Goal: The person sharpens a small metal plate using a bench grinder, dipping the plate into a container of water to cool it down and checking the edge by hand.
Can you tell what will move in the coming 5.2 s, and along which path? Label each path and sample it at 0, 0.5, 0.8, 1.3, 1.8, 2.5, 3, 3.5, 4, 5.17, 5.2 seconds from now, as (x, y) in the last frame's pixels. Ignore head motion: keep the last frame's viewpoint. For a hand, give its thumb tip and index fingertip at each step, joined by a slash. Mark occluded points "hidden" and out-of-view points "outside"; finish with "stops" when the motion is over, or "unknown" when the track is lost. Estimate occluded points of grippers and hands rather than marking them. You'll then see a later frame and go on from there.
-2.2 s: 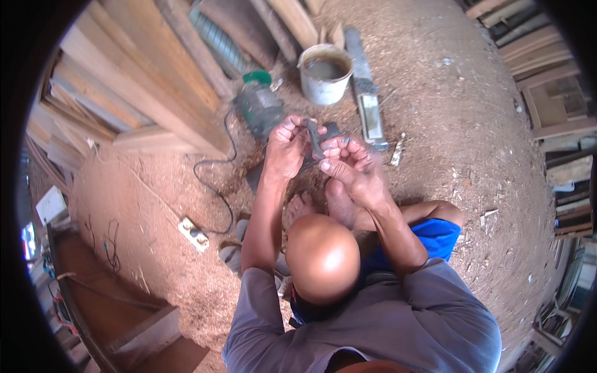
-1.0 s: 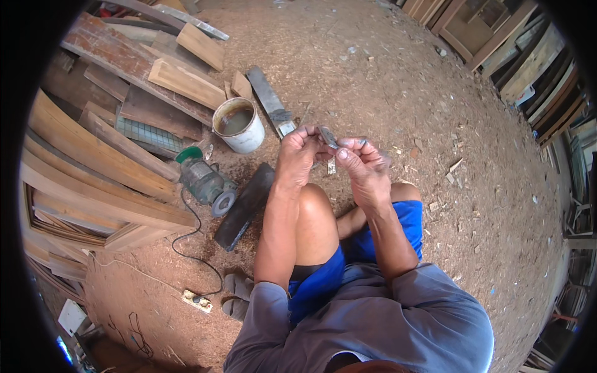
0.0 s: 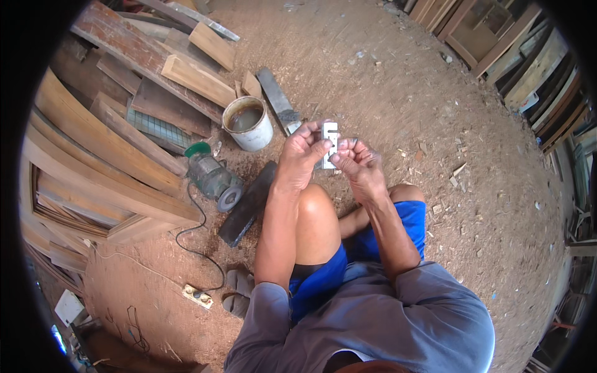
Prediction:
small slotted metal blade: (329, 145) (339, 138) (339, 137) (339, 136) (339, 138) (334, 152) (329, 161) (324, 166) (325, 153) (320, 145) (319, 144)
left hand: (330, 140)/(328, 125) (346, 160)/(343, 123) (347, 152)/(344, 131) (349, 148)/(345, 133) (348, 147)/(342, 133) (322, 140)/(322, 131) (306, 147)/(327, 138) (305, 154)/(321, 144) (322, 167)/(339, 147) (313, 137)/(314, 127) (313, 137)/(313, 128)
right hand: (335, 154)/(340, 147) (349, 147)/(346, 148) (351, 142)/(347, 142) (352, 140)/(348, 138) (350, 140)/(348, 140) (343, 160)/(341, 152) (344, 167)/(338, 160) (341, 172)/(333, 167) (340, 162)/(336, 158) (339, 158)/(336, 149) (338, 158)/(335, 149)

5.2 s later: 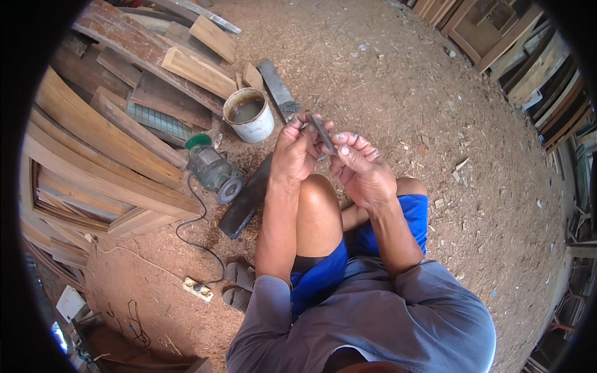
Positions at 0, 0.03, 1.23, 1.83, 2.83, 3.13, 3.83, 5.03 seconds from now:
small slotted metal blade: (322, 134) (321, 133) (313, 131) (271, 188) (253, 193) stops
left hand: (315, 127)/(316, 117) (315, 126)/(316, 117) (290, 142)/(291, 136) (263, 202)/(261, 199) (247, 204)/(248, 204) stops
right hand: (341, 147)/(339, 139) (340, 148)/(338, 138) (332, 134)/(326, 134) (282, 182)/(281, 183) (258, 190)/(263, 186) stops

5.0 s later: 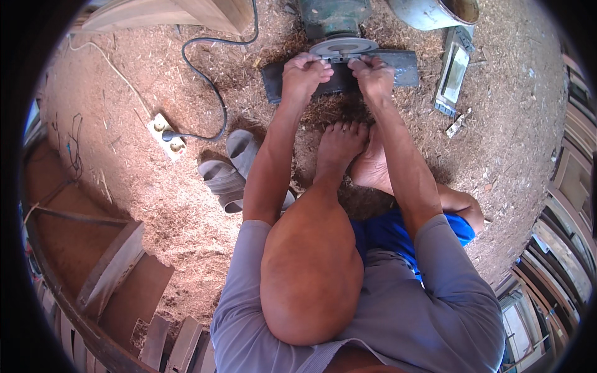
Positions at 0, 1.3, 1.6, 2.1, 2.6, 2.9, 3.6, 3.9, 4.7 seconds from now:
small slotted metal blade: (340, 59) (339, 59) (335, 58) (331, 58) (338, 58) (342, 59) (341, 58) (336, 59) (326, 60)
left hand: (321, 61)/(323, 60) (321, 61)/(322, 60) (316, 61)/(320, 61) (315, 60)/(314, 60) (322, 60)/(321, 58) (326, 59)/(325, 59) (324, 59)/(325, 59) (321, 58)/(322, 59) (307, 64)/(307, 63)
right hand: (351, 63)/(358, 62) (351, 62)/(357, 62) (349, 63)/(357, 61) (344, 62)/(351, 60) (351, 61)/(357, 60) (352, 61)/(359, 61) (349, 61)/(356, 62) (347, 63)/(355, 63) (343, 61)/(341, 64)

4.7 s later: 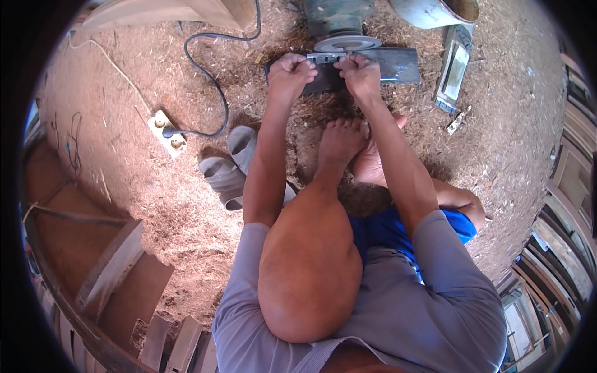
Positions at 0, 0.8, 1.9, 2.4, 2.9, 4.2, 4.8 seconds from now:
small slotted metal blade: (326, 58) (322, 58) (323, 58) (328, 57) (321, 58) (400, 135) (413, 140)
left hand: (308, 62)/(307, 60) (302, 60)/(305, 61) (306, 60)/(305, 60) (310, 60)/(311, 60) (304, 60)/(305, 60) (396, 110)/(411, 101) (405, 121)/(408, 118)
right hand: (343, 59)/(341, 62) (337, 58)/(336, 61) (340, 58)/(337, 59) (345, 57)/(343, 57) (337, 56)/(336, 58) (404, 163)/(401, 150) (431, 157)/(422, 158)

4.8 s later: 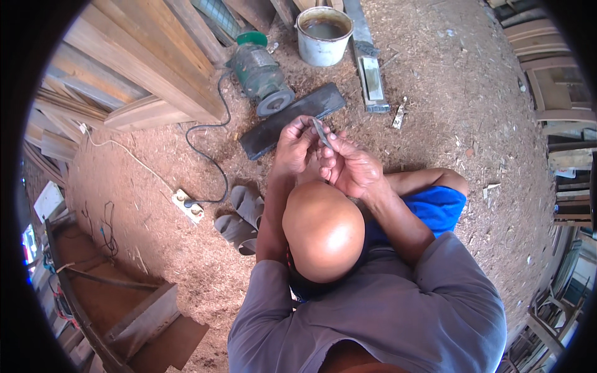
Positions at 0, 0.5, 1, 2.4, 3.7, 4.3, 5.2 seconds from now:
small slotted metal blade: (322, 133) (322, 134) (311, 142) (306, 152) (336, 125) (331, 128) (320, 135)
left hand: (316, 127)/(318, 124) (317, 127)/(317, 127) (290, 139)/(318, 119) (290, 147)/(315, 141) (317, 141)/(329, 143) (310, 133)/(313, 123) (317, 132)/(317, 132)
right hand: (333, 134)/(328, 139) (331, 132)/(326, 139) (323, 151)/(321, 148) (320, 157)/(315, 156) (341, 135)/(338, 132) (339, 137)/(336, 135) (326, 149)/(329, 142)

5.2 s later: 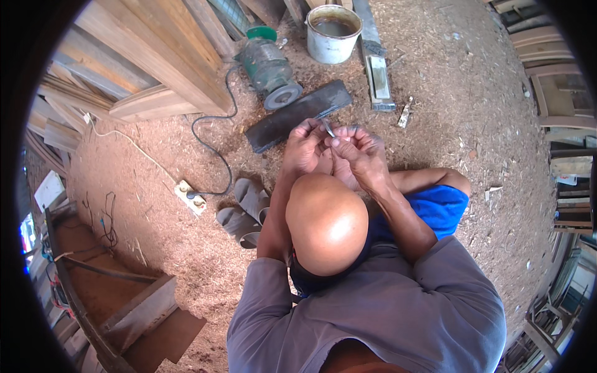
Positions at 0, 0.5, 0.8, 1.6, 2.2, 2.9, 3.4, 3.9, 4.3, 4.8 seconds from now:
small slotted metal blade: (327, 129) (320, 127) (314, 134) (295, 119) (292, 113) (291, 112) (288, 114) (285, 114) (290, 112) (293, 110)
left hand: (324, 126)/(324, 126) (310, 134)/(304, 132) (306, 138)/(301, 137) (287, 127)/(284, 129) (282, 120)/(281, 121) (282, 117)/(283, 117) (277, 118)/(279, 120) (275, 119)/(277, 120) (278, 118)/(280, 118) (282, 116)/(283, 117)
right hand: (333, 142)/(336, 135) (334, 129)/(338, 132) (331, 122)/(332, 136) (305, 115)/(309, 115) (300, 110)/(303, 110) (301, 108)/(304, 108) (298, 111)/(300, 111) (295, 111)/(297, 111) (297, 107)/(299, 108) (299, 106)/(302, 107)

